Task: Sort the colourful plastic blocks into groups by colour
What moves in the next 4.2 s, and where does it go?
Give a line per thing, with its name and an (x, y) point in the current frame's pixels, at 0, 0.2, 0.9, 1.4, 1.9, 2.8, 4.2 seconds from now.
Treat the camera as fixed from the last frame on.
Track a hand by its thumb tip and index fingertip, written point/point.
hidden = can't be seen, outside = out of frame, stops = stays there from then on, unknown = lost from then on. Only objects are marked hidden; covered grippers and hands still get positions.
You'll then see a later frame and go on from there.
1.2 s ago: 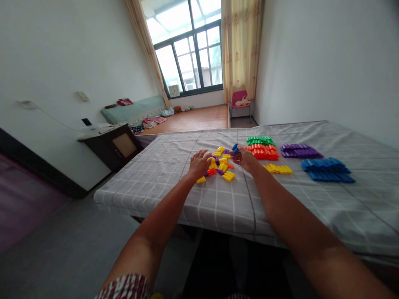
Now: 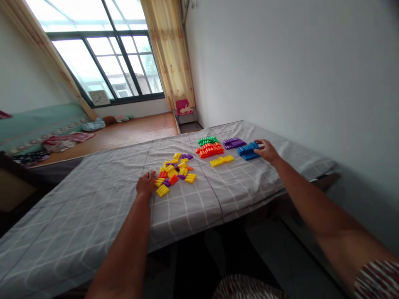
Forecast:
yellow plastic block: (190, 178) (190, 178) (191, 178) (226, 147) (225, 159) stops
yellow plastic block: hidden hidden (185, 173) (185, 173) (185, 173) (184, 157) hidden
right hand: (253, 150)/(253, 142) (257, 157)/(254, 150) (191, 184)/(189, 177) (223, 150)/(226, 146) (224, 155)/(227, 152) (181, 162)/(180, 157) (202, 169)/(199, 161)

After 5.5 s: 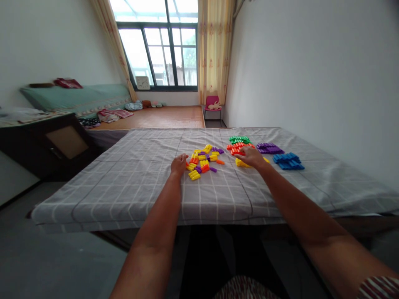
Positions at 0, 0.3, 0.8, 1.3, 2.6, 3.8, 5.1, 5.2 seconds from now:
yellow plastic block: (208, 149) (208, 149) (208, 149) (208, 149) (207, 149) (256, 156) hidden hidden
yellow plastic block: hidden hidden hidden hidden hidden hidden (215, 154) (229, 151)

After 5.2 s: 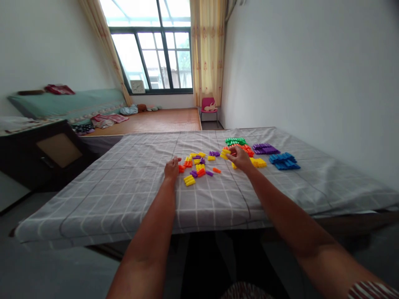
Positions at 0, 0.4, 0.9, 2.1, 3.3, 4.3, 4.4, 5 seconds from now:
yellow plastic block: (225, 154) (260, 153) (259, 159) (262, 160) (262, 160) (262, 160) (262, 160) hidden
yellow plastic block: (200, 168) (200, 168) (200, 168) (212, 159) (244, 171) (246, 172) stops
yellow plastic block: (190, 180) (190, 180) (190, 180) (190, 180) (191, 170) (236, 172) stops
left hand: (176, 157)/(181, 159) (176, 157)/(180, 160) (176, 157)/(180, 160) (177, 158)/(182, 160) (194, 175)/(194, 170) (234, 176)/(236, 171) (234, 176)/(238, 172) (198, 162)/(199, 159)
right hand: (226, 155)/(228, 152) (264, 152)/(266, 154) (265, 156)/(266, 158) (214, 162)/(214, 158) (255, 165)/(254, 168) (248, 176)/(249, 171) (248, 176)/(248, 170) (256, 158)/(254, 159)

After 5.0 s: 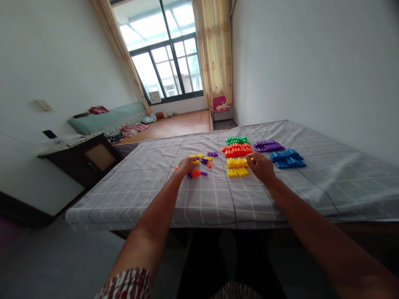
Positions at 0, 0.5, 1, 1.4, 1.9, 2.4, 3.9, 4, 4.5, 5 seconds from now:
yellow plastic block: hidden hidden (197, 159) (234, 164) (234, 171) (235, 171) (232, 170) hidden hidden hidden
yellow plastic block: hidden hidden hidden (195, 156) (195, 156) (195, 156) hidden (251, 161) (257, 170) (261, 168)
left hand: (194, 163)/(197, 160) (201, 159)/(203, 158) (196, 165)/(198, 162) (230, 165)/(234, 163) (238, 176)/(239, 169) (238, 177)/(237, 168) unknown
right hand: (247, 157)/(247, 159) (253, 155)/(254, 158) (267, 149)/(265, 160) (258, 154)/(258, 163) (248, 169)/(250, 169) (248, 174)/(250, 171) (262, 153)/(261, 161) (271, 149)/(267, 158) (267, 151)/(265, 160) (265, 151)/(263, 160)

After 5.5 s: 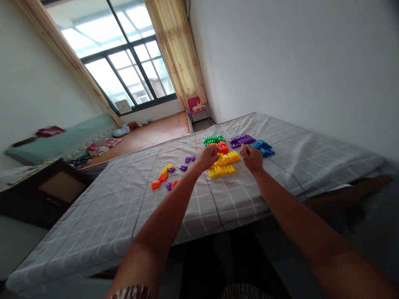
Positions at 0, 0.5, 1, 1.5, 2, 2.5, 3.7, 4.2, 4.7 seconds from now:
yellow plastic block: (220, 154) (235, 163) (222, 164) hidden hidden hidden hidden hidden hidden
yellow plastic block: (169, 167) (169, 167) (169, 167) (172, 161) (175, 154) (180, 159) (233, 176) (234, 182) hidden
left hand: (217, 158)/(219, 154) (237, 163)/(237, 161) (224, 163)/(225, 159) (176, 169)/(173, 166) (179, 157)/(177, 152) (184, 161)/(182, 158) (225, 169)/(231, 168) (230, 185)/(239, 185) (232, 171)/(227, 167)

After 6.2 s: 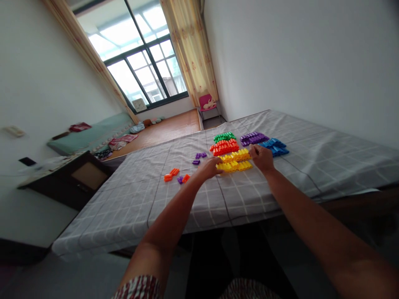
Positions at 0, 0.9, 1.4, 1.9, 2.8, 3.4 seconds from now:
orange plastic block: (186, 179) (186, 179) (186, 179) (208, 149) hidden hidden
orange plastic block: (175, 172) (183, 172) (181, 168) (181, 168) (180, 168) (214, 141)
left hand: (223, 172)/(223, 164) (185, 161)/(188, 164) (169, 162)/(173, 164) stops
right hand: (251, 146)/(250, 154) (244, 153)/(247, 160) (187, 181)/(180, 181) (207, 150)/(207, 147) (185, 168)/(180, 167) (220, 144)/(214, 139)

